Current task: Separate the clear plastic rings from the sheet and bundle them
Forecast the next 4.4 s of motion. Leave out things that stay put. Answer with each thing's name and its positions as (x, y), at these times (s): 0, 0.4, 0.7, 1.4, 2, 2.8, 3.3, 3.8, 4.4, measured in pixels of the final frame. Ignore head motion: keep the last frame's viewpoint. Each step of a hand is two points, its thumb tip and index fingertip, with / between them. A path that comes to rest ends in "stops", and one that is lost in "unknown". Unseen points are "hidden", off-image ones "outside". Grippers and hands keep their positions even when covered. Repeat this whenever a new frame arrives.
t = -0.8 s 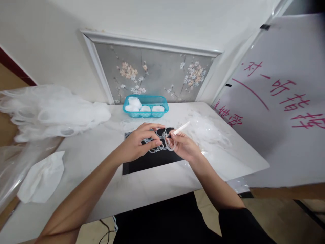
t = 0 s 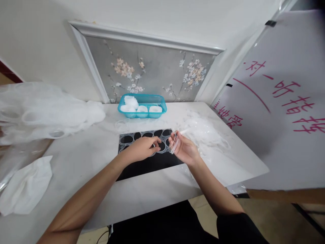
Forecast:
white craft knife: (182, 133) (175, 136) (172, 141) (175, 139) (176, 138) (174, 139) (172, 143) (169, 153) (173, 139)
bundle of clear plastic rings: (174, 144) (172, 146) (171, 148) (168, 150) (167, 150) hidden hidden hidden hidden
left hand: (160, 149)/(161, 146) (158, 163)/(160, 156) (159, 165)/(160, 158) (163, 159)/(163, 155) (168, 160)/(165, 165) (167, 173)/(164, 158) (166, 172)/(163, 158) stops
right hand: (176, 133)/(176, 133) (163, 144)/(163, 144) (160, 148)/(161, 149) (168, 146)/(166, 147) (170, 145)/(169, 147) (162, 147)/(161, 150) (162, 149)/(161, 150) (163, 152)/(158, 152) (161, 148)/(162, 150)

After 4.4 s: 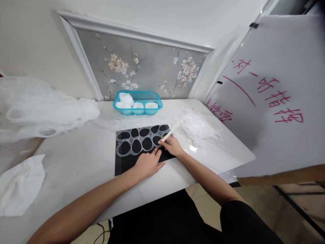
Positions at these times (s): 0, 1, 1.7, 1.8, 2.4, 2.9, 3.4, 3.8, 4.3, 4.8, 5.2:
white craft knife: (170, 134) (200, 105) (174, 139) (174, 139) (176, 140) (205, 94) (167, 97) (153, 106) (152, 105) hidden hidden
bundle of clear plastic rings: hidden hidden hidden hidden hidden hidden (160, 120) (151, 127) (150, 126) (141, 127) (136, 120)
left hand: (164, 163)/(159, 151) (163, 164)/(159, 151) (172, 159)/(168, 148) (172, 159)/(168, 148) (173, 160)/(170, 146) (170, 151)/(168, 143) (148, 115)/(146, 110) (145, 109)/(145, 101) (144, 129)/(149, 118) (134, 127)/(132, 130) (132, 115)/(135, 116)
right hand: (159, 142)/(160, 144) (183, 110)/(181, 112) (170, 139)/(170, 141) (170, 139)/(169, 141) (171, 142)/(168, 144) (186, 96)/(184, 99) (156, 101)/(154, 106) (148, 105)/(146, 109) (147, 105)/(145, 110) (142, 111)/(140, 116) (136, 110)/(134, 110)

